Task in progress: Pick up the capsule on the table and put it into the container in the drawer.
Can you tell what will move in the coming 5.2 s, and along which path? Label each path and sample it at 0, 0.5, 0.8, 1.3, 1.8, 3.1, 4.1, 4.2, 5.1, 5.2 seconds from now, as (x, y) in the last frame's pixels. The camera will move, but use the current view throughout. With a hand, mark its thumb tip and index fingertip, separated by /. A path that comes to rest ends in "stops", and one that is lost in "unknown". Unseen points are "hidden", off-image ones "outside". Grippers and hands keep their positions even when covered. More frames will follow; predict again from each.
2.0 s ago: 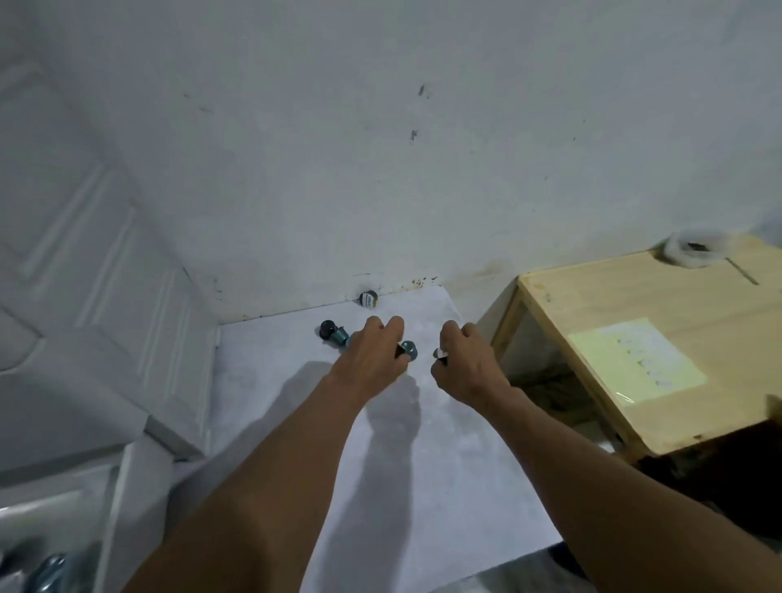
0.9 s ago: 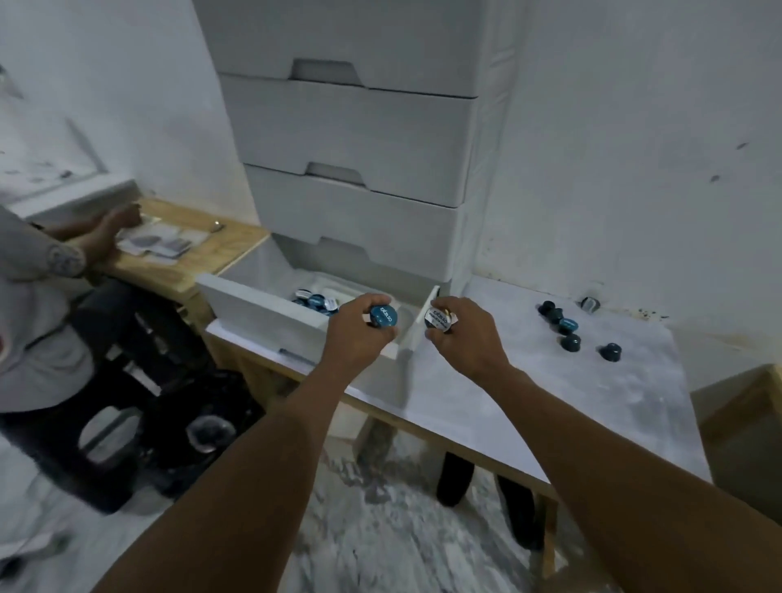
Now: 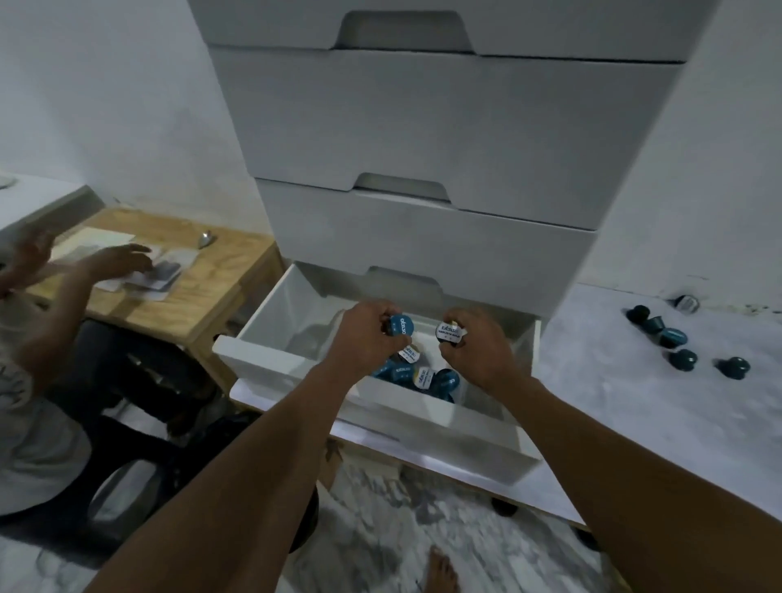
teal capsule with blue lid: (398, 325) (418, 321) (425, 328) (426, 336) (428, 349) stops
capsule with white lid: (450, 333) (447, 331) (451, 336) (449, 343) (448, 351) stops
left hand: (411, 337)/(398, 313) (422, 334)/(424, 311) (427, 342)/(434, 319) (427, 342)/(433, 327) (422, 339)/(428, 340) (422, 308)/(426, 293) (774, 368)/(766, 353) outside (708, 346)/(706, 343) (692, 352)/(692, 348)
right hand: (445, 343)/(445, 326) (445, 341)/(441, 328) (445, 345)/(446, 339) (442, 345)/(445, 338) (447, 342)/(448, 339) (483, 330)/(490, 326) outside outside (757, 355)/(745, 351) (744, 356)/(734, 347)

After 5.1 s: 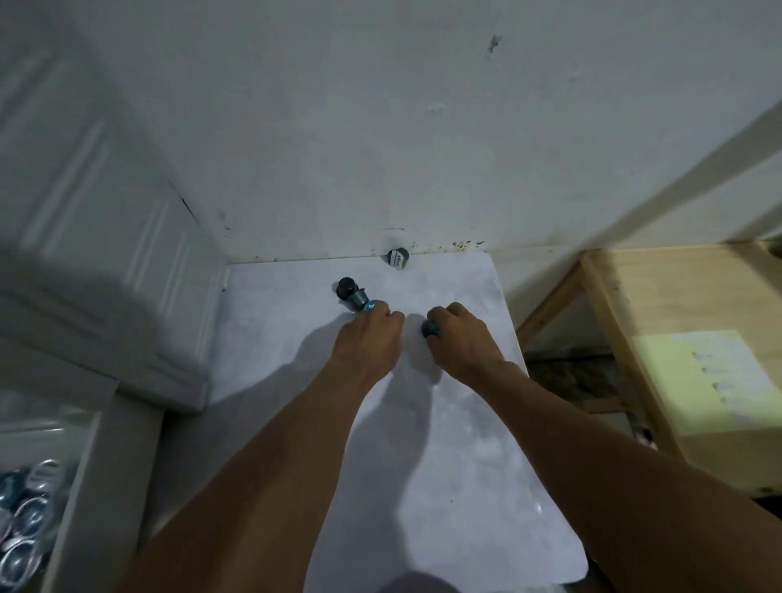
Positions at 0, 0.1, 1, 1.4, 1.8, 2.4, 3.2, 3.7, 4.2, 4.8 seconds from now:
capsule with white lid: hidden hidden (384, 367) (217, 459) outside outside outside outside outside outside
teal capsule with blue lid: (430, 328) (430, 329) (438, 362) (307, 437) (4, 536) outside outside outside outside outside
left hand: (389, 333)/(392, 326) (385, 338)/(388, 330) (380, 368)/(374, 344) (214, 493)/(200, 430) outside outside outside outside outside outside
right hand: (434, 328)/(431, 322) (430, 328)/(428, 314) (445, 378)/(445, 366) (300, 475)/(304, 458) outside outside outside outside outside outside

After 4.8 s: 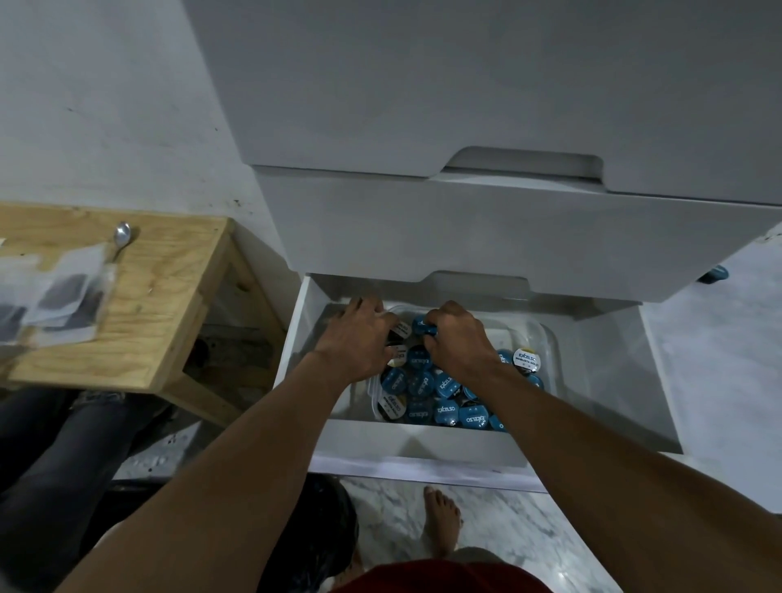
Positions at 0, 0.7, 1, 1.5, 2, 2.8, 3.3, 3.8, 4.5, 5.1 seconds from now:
capsule with white lid: (400, 330) (401, 331) (401, 330) (390, 324) (379, 318) stops
teal capsule with blue lid: (682, 267) (682, 267) (682, 267) (682, 267) (682, 267) (682, 267) (682, 267) (679, 275) (663, 281) (683, 270)
teal capsule with blue lid: (714, 274) (714, 274) (714, 274) (714, 274) (714, 274) (714, 274) (714, 274) (708, 274) (687, 284) (728, 273)
left hand: (397, 348)/(397, 314) (397, 351)/(397, 323) (397, 345)/(396, 317) (408, 337)/(406, 312) (629, 356)/(620, 334) outside (781, 244)/(772, 240) (714, 260)/(719, 248) (702, 267)/(696, 252) (751, 269)/(740, 244)
right hand: (429, 332)/(427, 319) (428, 335)/(426, 325) (434, 336)/(427, 327) (455, 342)/(461, 325) (694, 377)/(696, 352) outside outside (741, 269)/(738, 258) (714, 273)/(709, 269) (754, 275)/(755, 254)

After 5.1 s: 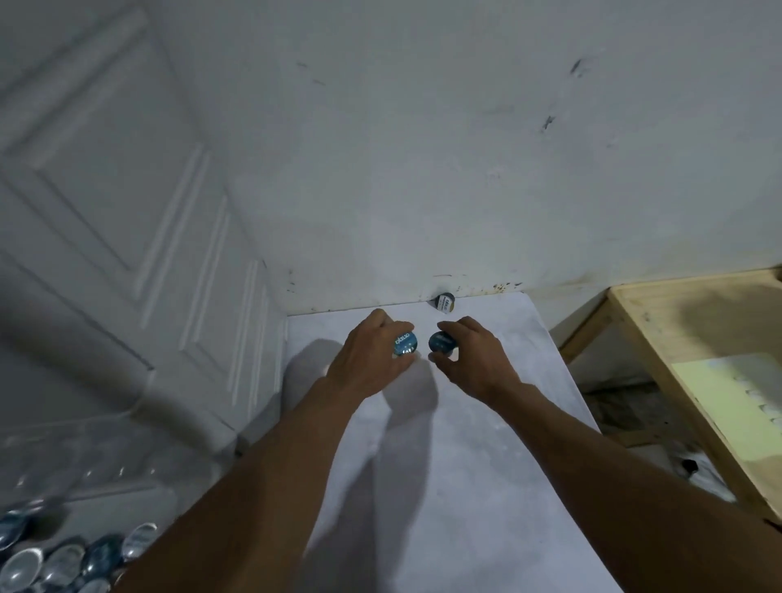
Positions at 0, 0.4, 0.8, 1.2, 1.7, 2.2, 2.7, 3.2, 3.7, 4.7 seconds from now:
teal capsule with blue lid: (404, 344) (391, 360) (392, 451) outside outside outside (15, 515) (57, 509) (70, 506) (67, 517)
teal capsule with blue lid: (441, 342) (453, 358) (456, 438) (303, 570) outside (43, 565) (81, 506) (78, 515) (86, 511) (88, 522)
left hand: (417, 356)/(411, 326) (416, 395)/(404, 356) (446, 541)/(424, 496) outside outside outside outside outside outside/(17, 511) (0, 543)/(32, 515)
right hand: (430, 357)/(439, 328) (453, 387)/(451, 349) (469, 512)/(464, 452) outside outside outside (19, 573)/(30, 519) (17, 566)/(33, 511) (46, 553)/(50, 527) (60, 535)/(68, 522)

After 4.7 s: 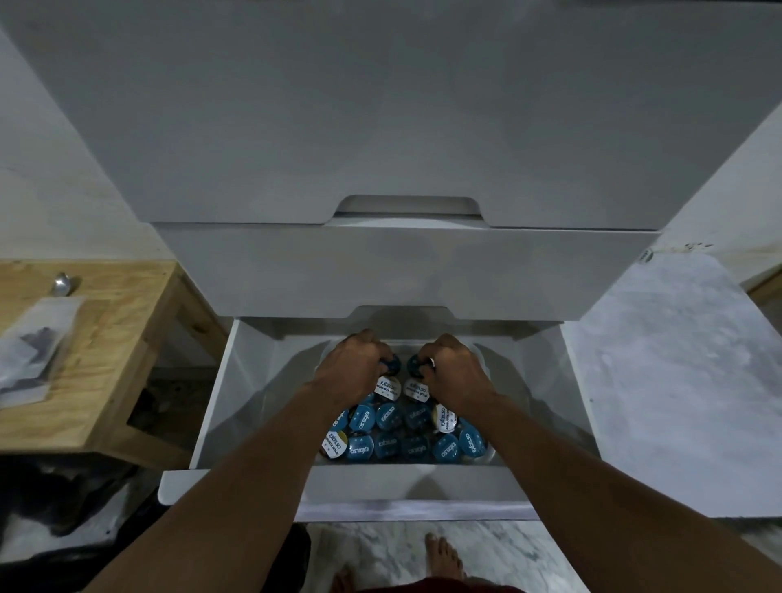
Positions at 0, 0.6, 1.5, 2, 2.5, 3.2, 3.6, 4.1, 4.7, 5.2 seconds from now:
dark capsule with blue lid: (594, 268) (594, 268) (594, 268) (594, 268) (594, 268) hidden hidden (599, 281) (601, 284) (648, 258)
dark capsule with white lid: (645, 256) (645, 256) (645, 256) (645, 256) (645, 256) (645, 256) (645, 256) (634, 254) (635, 268) (696, 255)
left hand: (385, 361)/(393, 350) (389, 365)/(391, 352) (406, 366)/(394, 344) (563, 441)/(569, 428) (780, 387)/outside outside/(773, 307) (680, 271)/(676, 267) (620, 274)/(612, 265) (621, 272)/(619, 265) (696, 251)/(686, 243)
right hand: (424, 363)/(419, 358) (422, 364)/(415, 356) (459, 363)/(460, 340) (711, 433)/(706, 408) outside outside (727, 266)/(721, 253) (663, 251)/(652, 244) (666, 263)/(653, 257) (730, 256)/(715, 237)

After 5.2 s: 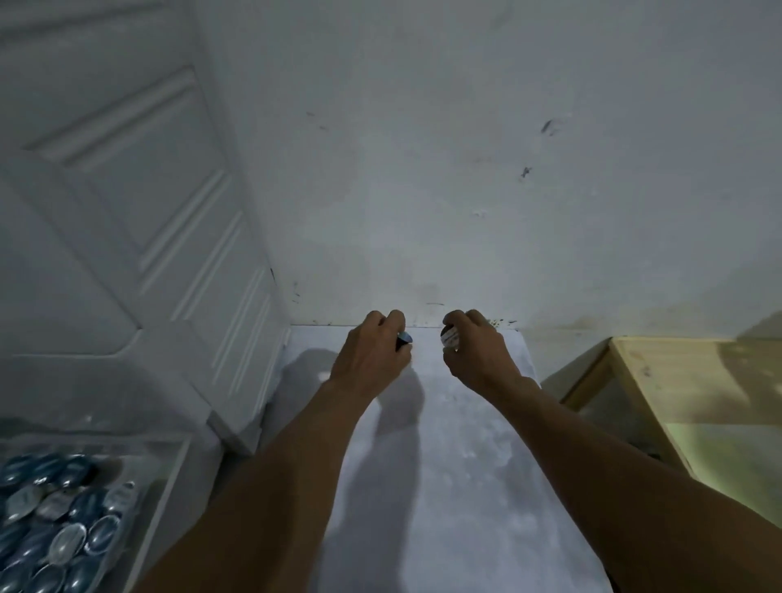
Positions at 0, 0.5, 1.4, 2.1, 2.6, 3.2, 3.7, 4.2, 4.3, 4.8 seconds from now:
dark capsule with blue lid: (402, 340) (359, 451) outside outside (45, 465) (80, 471) (94, 469) (93, 472) (94, 472) (62, 489)
dark capsule with white lid: (450, 337) (434, 416) outside (89, 476) (115, 462) (122, 470) (126, 470) (116, 472) (114, 472) (99, 488)
left hand: (406, 341)/(397, 331) (387, 480)/(360, 433) outside outside (30, 491)/(52, 446) (57, 489)/(88, 445) (70, 487)/(98, 445) (62, 474)/(99, 453) (62, 474)/(98, 452) (27, 490)/(51, 475)
right hand: (454, 345)/(445, 323) (441, 464)/(429, 410) outside (35, 522)/(53, 475) (73, 489)/(100, 439) (95, 490)/(116, 445) (110, 491)/(127, 455) (114, 475)/(121, 471) (114, 477)/(120, 474) (98, 491)/(112, 480)

